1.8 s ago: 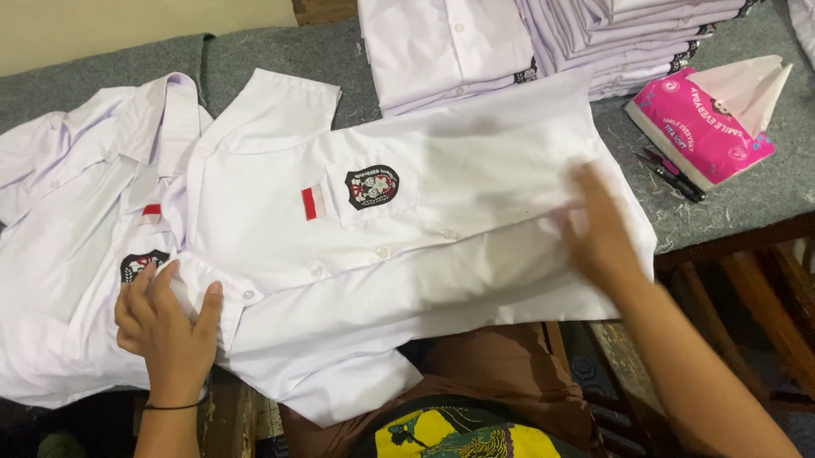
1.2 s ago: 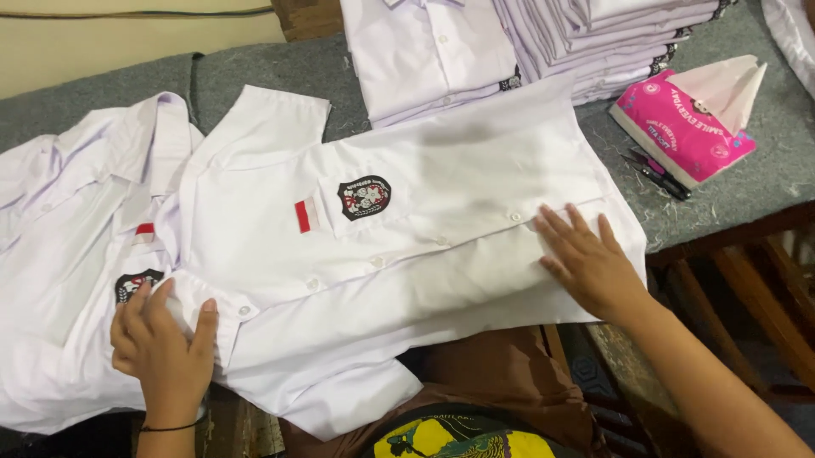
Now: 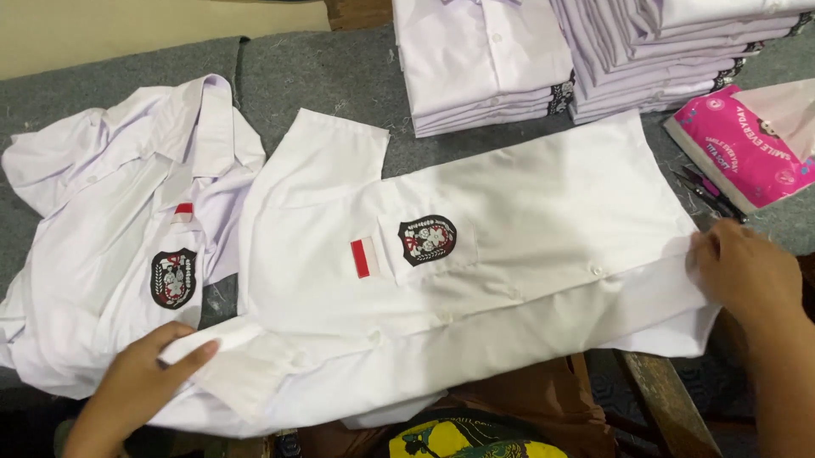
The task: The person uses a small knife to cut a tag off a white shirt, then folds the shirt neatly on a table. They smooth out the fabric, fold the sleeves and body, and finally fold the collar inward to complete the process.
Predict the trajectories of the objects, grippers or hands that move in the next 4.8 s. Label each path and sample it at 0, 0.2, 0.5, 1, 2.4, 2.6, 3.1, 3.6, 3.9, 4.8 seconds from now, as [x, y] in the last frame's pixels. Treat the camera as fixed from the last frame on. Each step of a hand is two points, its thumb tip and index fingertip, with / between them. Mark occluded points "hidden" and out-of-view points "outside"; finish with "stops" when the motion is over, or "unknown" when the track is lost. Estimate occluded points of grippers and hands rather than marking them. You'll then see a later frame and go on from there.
white short-sleeved uniform shirt: [427, 286] [427, 287] [427, 290] [429, 283] [386, 430] outside [405, 297] [380, 278] [381, 252] [394, 248]
left hand: [210, 347]/[203, 347] [218, 344]/[209, 342] [207, 347]/[206, 347] [205, 326]/[197, 321] outside outside [257, 223]/[262, 207] [327, 114]/[338, 109] [349, 123]/[338, 132] [343, 134]/[356, 135]
right hand: [692, 235]/[711, 245] [574, 235]/[561, 190] [392, 231]/[385, 190] [553, 171]/[554, 153] outside outside [517, 175]/[517, 167] [361, 120]/[364, 128] [390, 118]/[411, 143] [417, 158]/[409, 164]

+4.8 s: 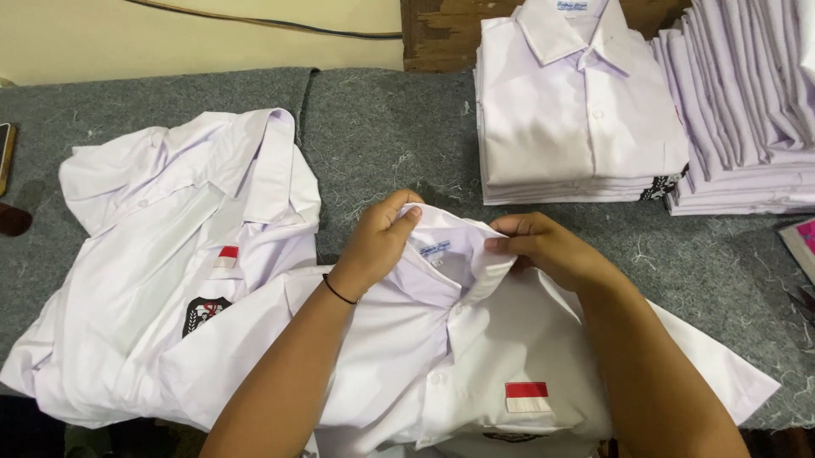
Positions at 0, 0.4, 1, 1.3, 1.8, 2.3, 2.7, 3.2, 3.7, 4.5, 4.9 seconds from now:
white short-sleeved uniform shirt: [452, 350] [454, 355] [450, 370] [455, 370] [451, 397] [440, 439] [437, 451] outside outside outside outside
left hand: [413, 211]/[427, 214] [408, 243]/[427, 242] [445, 267]/[450, 264] [435, 257]/[438, 269] [398, 355]/[430, 276] [424, 335]/[443, 322] [406, 315]/[424, 307] [390, 349]/[412, 301] [366, 406]/[367, 319] [404, 451]/[396, 384] [368, 386]/[393, 393]
right hand: [491, 245]/[479, 249] [493, 262]/[481, 271] [492, 322]/[499, 319] [495, 304]/[483, 314] [505, 313]/[483, 312] [493, 392]/[487, 361] [509, 395]/[510, 418] [522, 389]/[509, 408] [531, 391]/[497, 362] [429, 424]/[439, 375] [504, 390]/[475, 385]

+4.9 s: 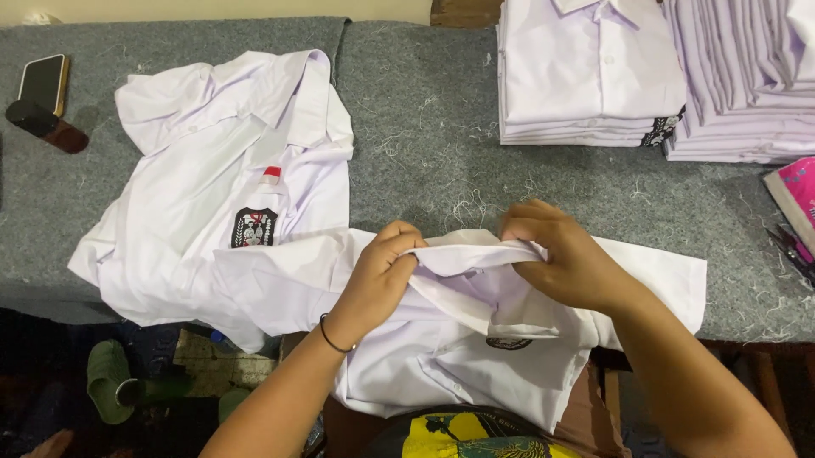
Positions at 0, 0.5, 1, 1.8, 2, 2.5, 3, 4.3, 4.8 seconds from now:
left hand: [408, 254]/[428, 261] [411, 259]/[426, 265] [455, 279]/[445, 244] [423, 256]/[440, 251] [419, 268]/[435, 270] [421, 271]/[435, 265] [450, 232]/[463, 217] [459, 242]/[467, 227] [449, 236]/[457, 243]
right hand: [521, 261]/[497, 255] [527, 282]/[503, 273] [497, 249]/[489, 255] [526, 234]/[525, 257] [527, 243]/[523, 264] [533, 239]/[523, 259] [528, 217]/[515, 222] [517, 255]/[505, 249] [504, 261]/[487, 266]

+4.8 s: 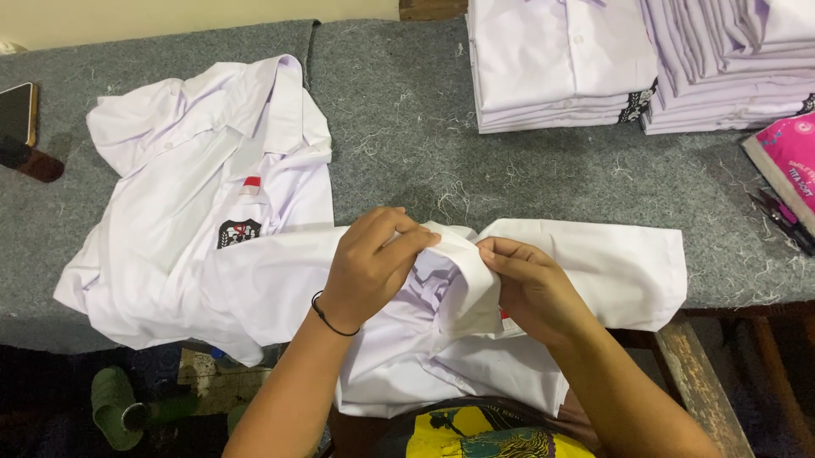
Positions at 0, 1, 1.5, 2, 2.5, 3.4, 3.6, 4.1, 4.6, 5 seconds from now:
left hand: [425, 234]/[434, 240] [409, 229]/[418, 224] [384, 217]/[390, 216] [439, 224]/[445, 233] [434, 212]/[432, 203] [422, 215]/[422, 205] [419, 220]/[423, 206] [443, 242]/[436, 218] [436, 265]/[435, 251] [429, 258]/[433, 253]
right hand: [486, 253]/[469, 260] [470, 225]/[462, 215] [488, 248]/[478, 232] [483, 259]/[486, 251] [498, 262]/[496, 248] [525, 198]/[517, 198] [529, 198]/[521, 198] [467, 231]/[455, 218] [482, 214]/[465, 209] [486, 210]/[469, 210]

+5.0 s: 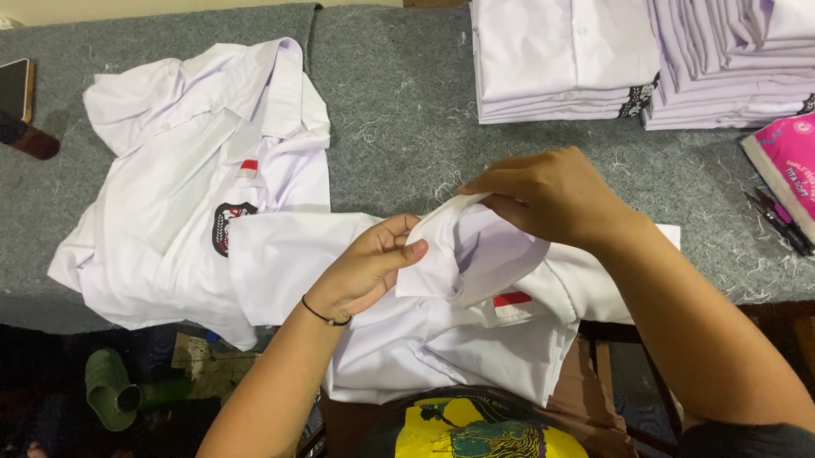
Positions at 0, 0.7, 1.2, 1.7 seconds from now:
left hand: [427, 241]/[431, 236] [449, 243]/[414, 220] [422, 252]/[417, 247] [418, 234]/[417, 182]
right hand: [486, 194]/[468, 193] [488, 177]/[479, 175] [487, 174]/[477, 172] [469, 173]/[458, 158]

